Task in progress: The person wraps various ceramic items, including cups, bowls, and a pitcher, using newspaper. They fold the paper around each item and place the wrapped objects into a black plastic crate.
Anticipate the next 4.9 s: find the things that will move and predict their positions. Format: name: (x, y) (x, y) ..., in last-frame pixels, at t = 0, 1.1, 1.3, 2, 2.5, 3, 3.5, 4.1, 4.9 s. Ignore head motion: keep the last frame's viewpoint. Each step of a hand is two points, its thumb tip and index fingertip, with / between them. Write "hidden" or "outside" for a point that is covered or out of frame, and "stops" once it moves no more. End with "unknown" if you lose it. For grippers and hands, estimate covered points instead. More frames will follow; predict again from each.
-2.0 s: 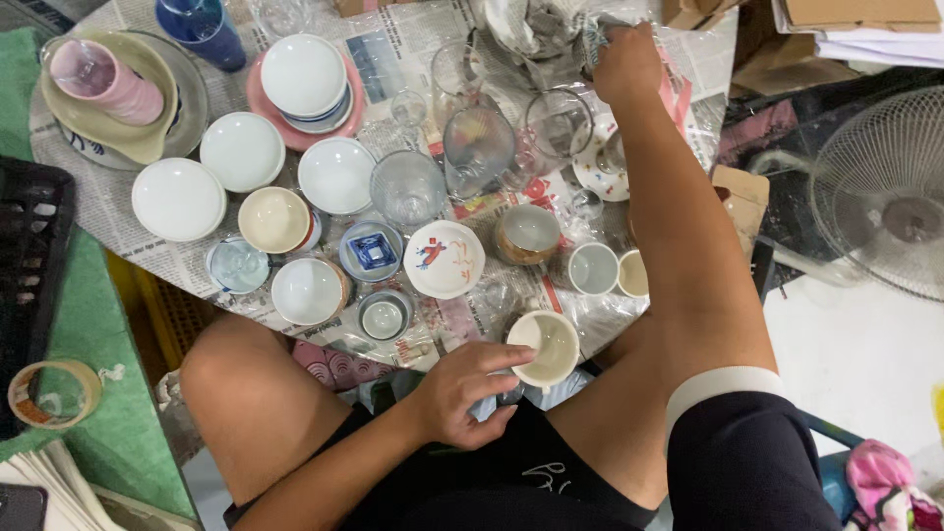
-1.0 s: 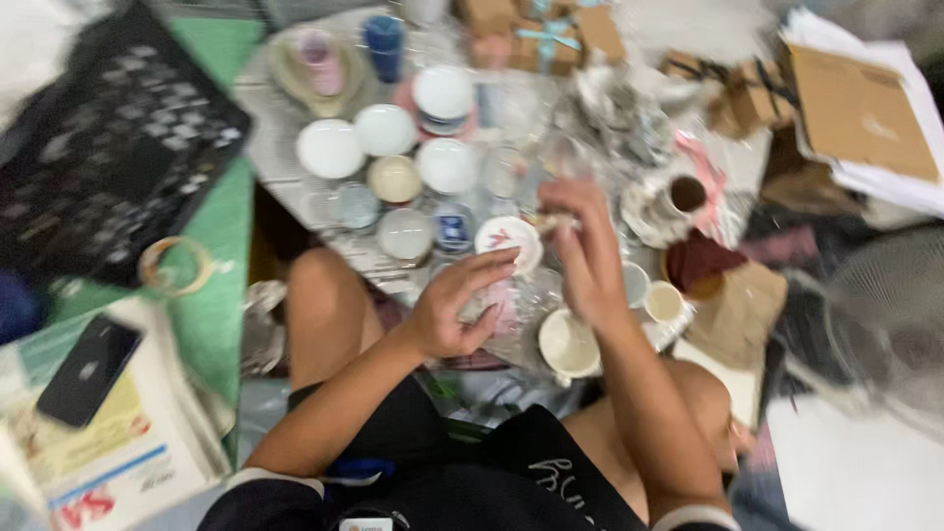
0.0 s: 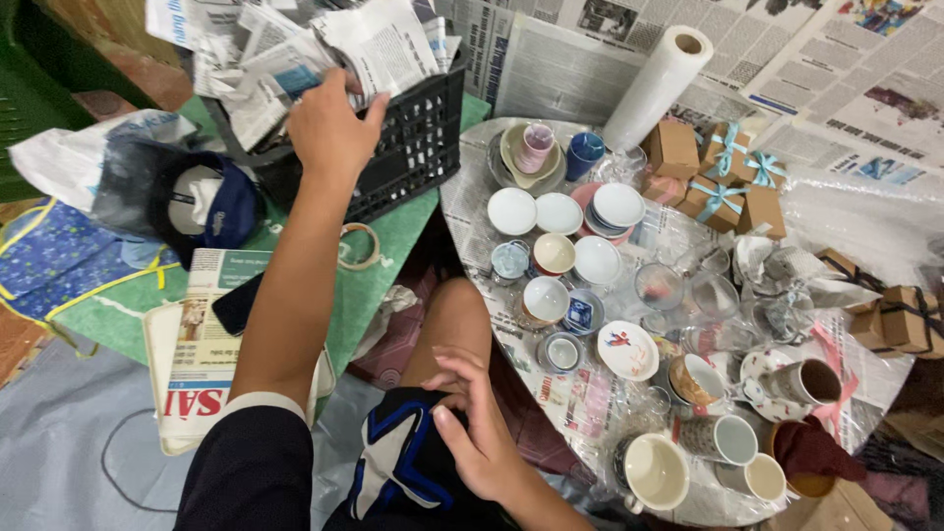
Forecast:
large newspaper sheet with blue headline: (376, 47) (609, 418) (597, 462) (559, 439) (544, 459) (478, 417) (428, 468) (424, 469) (491, 446)
left hand: (382, 96)/(352, 93) (545, 488)/(553, 476) (554, 522)/(565, 511) (532, 440)/(529, 391) (487, 462)/(500, 451) (400, 347)/(392, 341) (484, 473)/(439, 476) (480, 503)/(426, 495) (498, 494)/(492, 477)
right hand: (437, 411)/(442, 359) (650, 458)/(610, 404) (554, 494)/(615, 443) (559, 473)/(560, 452) (551, 478)/(544, 461) (550, 463)/(537, 466) outside/(490, 525) outside (522, 490)/(500, 490)

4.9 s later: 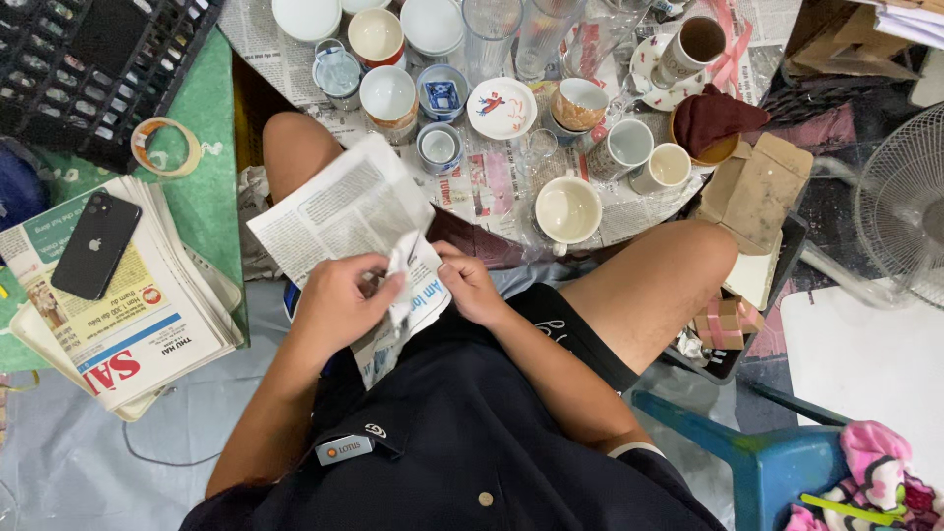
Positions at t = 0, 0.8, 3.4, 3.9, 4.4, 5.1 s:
large newspaper sheet with blue headline: (354, 236) (305, 205) (263, 241) (263, 222) (262, 225) (261, 209)
left hand: (398, 277)/(392, 268) (187, 292)/(140, 276) (382, 182)/(380, 154) (380, 176)/(378, 148) stops
right hand: (440, 269)/(425, 281) (450, 245)/(455, 259) outside outside outside outside

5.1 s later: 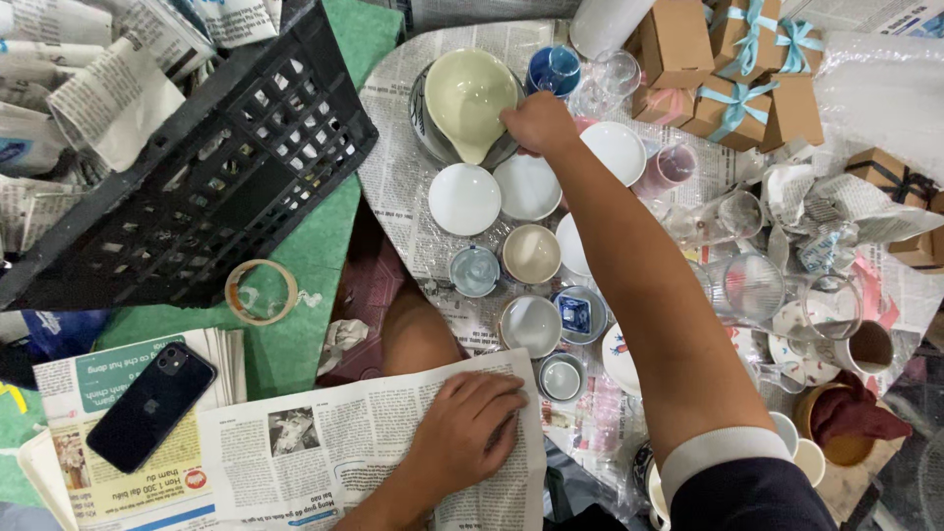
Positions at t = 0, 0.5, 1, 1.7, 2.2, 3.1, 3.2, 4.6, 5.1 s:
pale green spouted bowl: (470, 99) (482, 64) (485, 306) (488, 462) (478, 448) (410, 494) (407, 496) (418, 501) hidden
large newspaper sheet with blue headline: (369, 450) (374, 470) (384, 514) (367, 489) (388, 464) (380, 441) (370, 473) (433, 486) (369, 527)
left hand: (510, 428)/(521, 399) (510, 424)/(516, 403) (503, 419)/(513, 392) (445, 508)/(448, 478) outside (265, 448)/(256, 430) (263, 486)/(257, 467) outside/(392, 514) (322, 505)/(319, 483)
right hand: (503, 109)/(514, 134) (521, 68)/(523, 99) (552, 299)/(540, 294) (511, 440)/(529, 447) (507, 426)/(522, 433) (464, 491)/(451, 469) (466, 491)/(450, 470) (481, 461)/(470, 447) outside

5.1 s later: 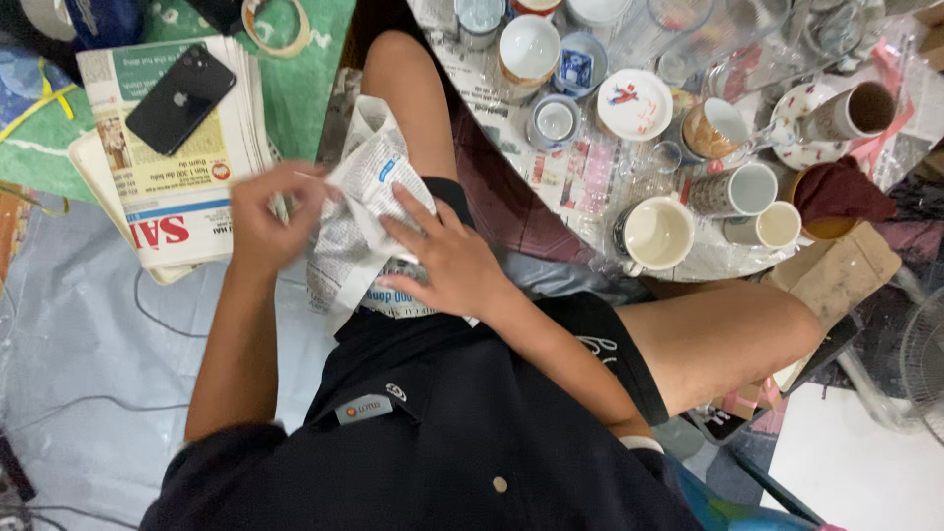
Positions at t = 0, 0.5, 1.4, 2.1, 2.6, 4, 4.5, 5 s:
large newspaper sheet with blue headline: (369, 214) (377, 230) (408, 243) (389, 238) (394, 235) (390, 232) (391, 228) (403, 200)
left hand: (330, 200)/(327, 181) (389, 185)/(390, 135) (413, 236)/(412, 196) (394, 234)/(410, 192) (410, 253)/(417, 231) (353, 222)/(344, 201) (355, 261)/(374, 272) (410, 281)/(404, 241)
right hand: (381, 285)/(386, 221) (389, 285)/(401, 220) (467, 270)/(461, 255) (424, 236)/(426, 222) (433, 233)/(430, 212) (419, 266)/(410, 189) (420, 268)/(409, 188) (423, 262)/(412, 204)

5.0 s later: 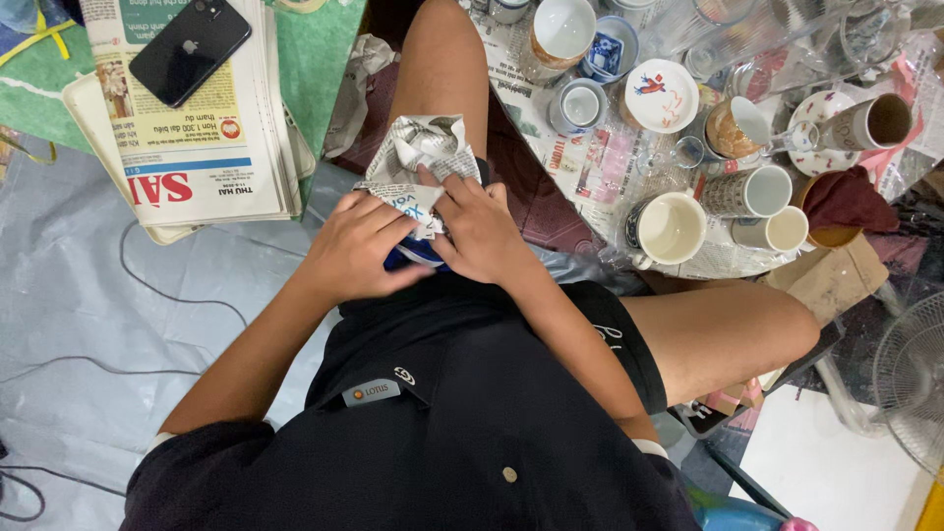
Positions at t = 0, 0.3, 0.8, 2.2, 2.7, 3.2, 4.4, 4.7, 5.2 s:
large newspaper sheet with blue headline: (420, 177) (426, 168) (431, 165) (417, 189) (414, 187) (417, 197) (549, 161) (745, 125) outside
left hand: (422, 261)/(419, 220) (423, 241)/(426, 213) (421, 236)/(418, 184) (416, 253)/(423, 223) (430, 257)/(425, 232) (414, 217)/(406, 166) (525, 161)/(528, 67) (699, 152)/(718, 39) (632, 231)/(664, 213)
right hand: (435, 243)/(427, 182) (438, 241)/(440, 193) (445, 229)/(437, 198) (443, 153)/(446, 135) (421, 176)/(419, 123) (430, 173)/(424, 125) (554, 205)/(544, 160) (725, 186)/(749, 141) outside

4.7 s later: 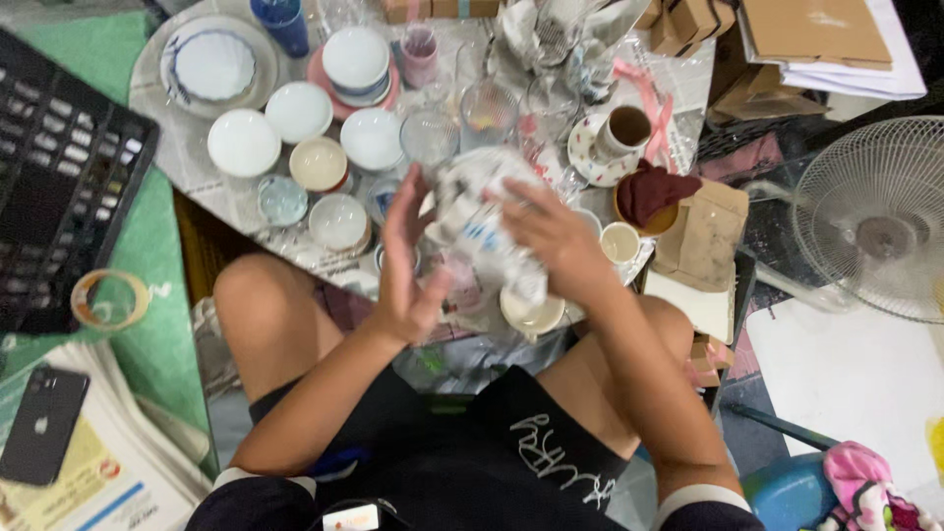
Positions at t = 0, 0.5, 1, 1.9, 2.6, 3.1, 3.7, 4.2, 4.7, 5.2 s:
large newspaper sheet with blue headline: (484, 218) (651, 27) (666, 84) (642, 60) stops
small folded newspaper piece: hidden hidden hidden hidden outside outside (336, 264) (438, 303) (436, 320) (444, 306)
left hand: (444, 277)/(407, 192) (478, 324)/(479, 307) (480, 325)/(487, 312) (472, 279)/(491, 257) outside outside (295, 293)/(283, 297) (429, 320)/(422, 285) (415, 302)/(437, 301) (418, 308)/(398, 274)
right hand: (520, 249)/(505, 216) (636, 64)/(660, 43) (653, 124)/(660, 87) (607, 140)/(603, 100) (227, 408)/(186, 336) (205, 435)/(165, 376) (389, 317)/(379, 284) (456, 328)/(457, 325) (454, 322)/(454, 321) (479, 317)/(472, 302)

